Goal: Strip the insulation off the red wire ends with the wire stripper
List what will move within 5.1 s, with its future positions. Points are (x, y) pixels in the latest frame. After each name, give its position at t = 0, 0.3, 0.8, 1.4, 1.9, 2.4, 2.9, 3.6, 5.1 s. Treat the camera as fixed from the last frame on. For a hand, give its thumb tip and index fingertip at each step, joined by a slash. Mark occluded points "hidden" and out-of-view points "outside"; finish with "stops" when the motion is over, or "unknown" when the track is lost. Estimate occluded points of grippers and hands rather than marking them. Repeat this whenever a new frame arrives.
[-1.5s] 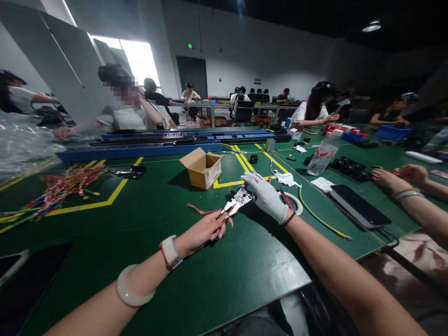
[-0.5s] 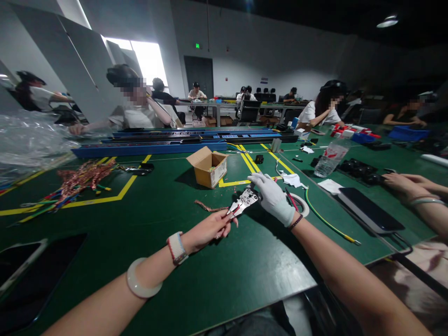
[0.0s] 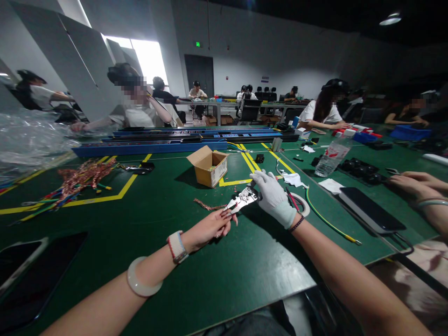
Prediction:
metal wire stripper: (246, 197) (246, 198) (247, 201) (245, 199) (245, 200) (246, 199) (246, 199) (243, 197) (237, 196)
left hand: (236, 216)/(237, 223) (235, 216)/(237, 223) (237, 218)/(239, 225) (236, 214)/(237, 223) (237, 216)/(238, 223) (237, 216)/(239, 224) (236, 216)/(238, 225) (237, 216)/(237, 220) (233, 211)/(235, 212)
right hand: (261, 192)/(251, 177) (259, 193)/(248, 180) (259, 189)/(252, 185) (259, 195)/(241, 182) (257, 192)/(243, 184) (259, 192)/(243, 181) (259, 192)/(244, 181) (260, 194)/(247, 178) (250, 199)/(243, 181)

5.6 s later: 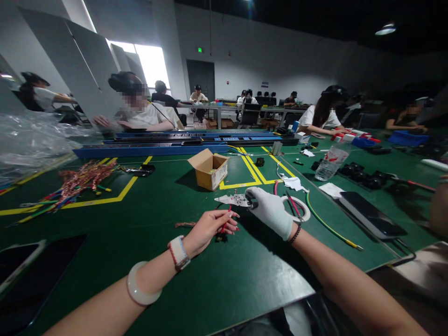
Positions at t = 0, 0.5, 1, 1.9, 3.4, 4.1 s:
right hand: (253, 202)/(247, 193) (259, 200)/(247, 185) (260, 198)/(248, 179) (254, 199)/(247, 182) (254, 204)/(247, 188) (257, 200)/(251, 193)

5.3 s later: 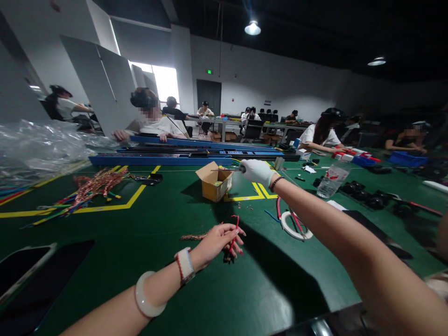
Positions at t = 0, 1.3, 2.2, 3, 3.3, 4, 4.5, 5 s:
metal wire stripper: (240, 168) (248, 201) (281, 181) (250, 199) (248, 201) (244, 210) (246, 213) (254, 202)
red wire with bare copper strands: (235, 231) (219, 192) (208, 199) (223, 212) (223, 213) (226, 200) (226, 197) (211, 185)
left hand: (242, 231)/(244, 235) (225, 195)/(226, 199) (213, 192)/(213, 196) (231, 210)/(230, 214) (230, 210)/(229, 215) (224, 205)/(228, 212) (222, 205)/(227, 204) (213, 190)/(213, 194)
right hand: (243, 171)/(242, 170) (245, 212)/(241, 215) (273, 186)/(268, 178) (259, 206)/(255, 188) (256, 209)/(253, 193) (245, 218)/(246, 232) (243, 224)/(243, 232) (253, 214)/(249, 213)

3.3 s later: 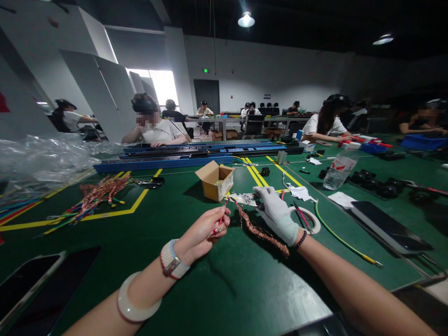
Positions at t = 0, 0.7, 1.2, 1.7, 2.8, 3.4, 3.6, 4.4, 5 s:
metal wire stripper: (250, 199) (246, 208) (247, 211) (254, 200) (258, 197) (221, 178) (206, 186) (234, 213) (243, 182)
red wire with bare copper strands: (223, 213) (225, 199) (225, 197) (209, 185) (192, 164) (173, 169) (168, 169) (164, 174) (172, 194)
small open cardboard box: (217, 182) (217, 182) (217, 182) (217, 182) (217, 182) (210, 173) stops
left hand: (230, 209)/(229, 214) (223, 205)/(228, 211) (221, 205)/(227, 203) (211, 190)/(213, 194) (200, 173)/(200, 174) (184, 180)/(181, 181) (179, 177)/(178, 179) (173, 184)/(174, 185) (177, 204)/(180, 204)
right hand: (259, 206)/(254, 190) (246, 217)/(248, 230) (244, 223)/(245, 231) (254, 213)/(251, 212) (253, 207)/(245, 214) (212, 184)/(213, 187) (194, 195)/(192, 196) (234, 229)/(231, 235) (241, 191)/(240, 200)

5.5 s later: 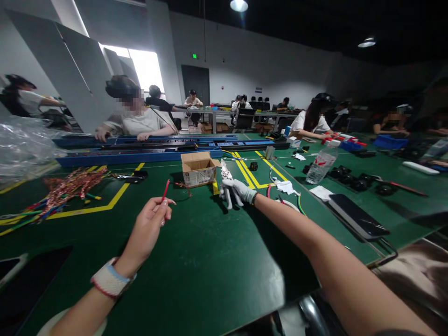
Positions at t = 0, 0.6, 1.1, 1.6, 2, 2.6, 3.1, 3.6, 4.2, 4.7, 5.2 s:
metal wire stripper: (227, 176) (217, 194) (214, 180) (219, 184) (243, 184) (241, 194) (239, 201) (245, 197) (237, 204) (234, 206) (232, 208)
red wire with bare copper strands: (165, 194) (164, 196) (157, 194) (157, 195) (174, 196) (208, 208) (207, 209) (201, 208) (209, 215) (213, 220) (211, 222)
left hand: (168, 203)/(172, 204) (169, 204)/(172, 206) (165, 203)/(167, 205) (163, 203)/(167, 203) (178, 207)/(181, 207) (208, 217)/(210, 219) (205, 218)/(209, 221) (196, 216)/(202, 214) (206, 221)/(207, 224) (209, 223)/(210, 230) (208, 223)/(209, 230)
right hand: (222, 180)/(223, 187) (215, 205)/(213, 213) (209, 190)/(205, 198) (213, 188)/(210, 197) (233, 191)/(232, 196) (229, 206)/(228, 204) (239, 206)/(234, 196) (246, 202)/(241, 191) (250, 201)/(241, 181) (249, 201)/(237, 182) (247, 205)/(235, 182)

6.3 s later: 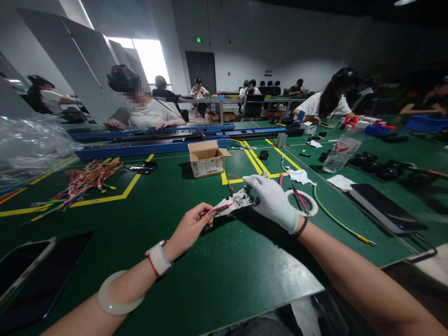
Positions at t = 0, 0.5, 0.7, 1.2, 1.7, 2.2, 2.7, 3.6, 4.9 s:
red wire with bare copper strands: (219, 209) (220, 209) (217, 210) (216, 212) (217, 216) (218, 220) (216, 218) (219, 219) (215, 219)
left hand: (215, 212)/(217, 216) (217, 213)/(218, 217) (216, 211)/(217, 215) (216, 213)/(219, 216) (224, 220)/(227, 222) (229, 224)/(230, 227) (228, 224)/(230, 224) (227, 227)/(233, 226) (229, 225)/(230, 223)
right hand: (254, 199)/(244, 181) (254, 192)/(249, 184) (254, 194)/(250, 186) (255, 194)/(252, 191) (254, 194)/(244, 182) (256, 199)/(240, 174) (252, 197)/(240, 180) (253, 199)/(242, 190) (249, 203)/(241, 179)

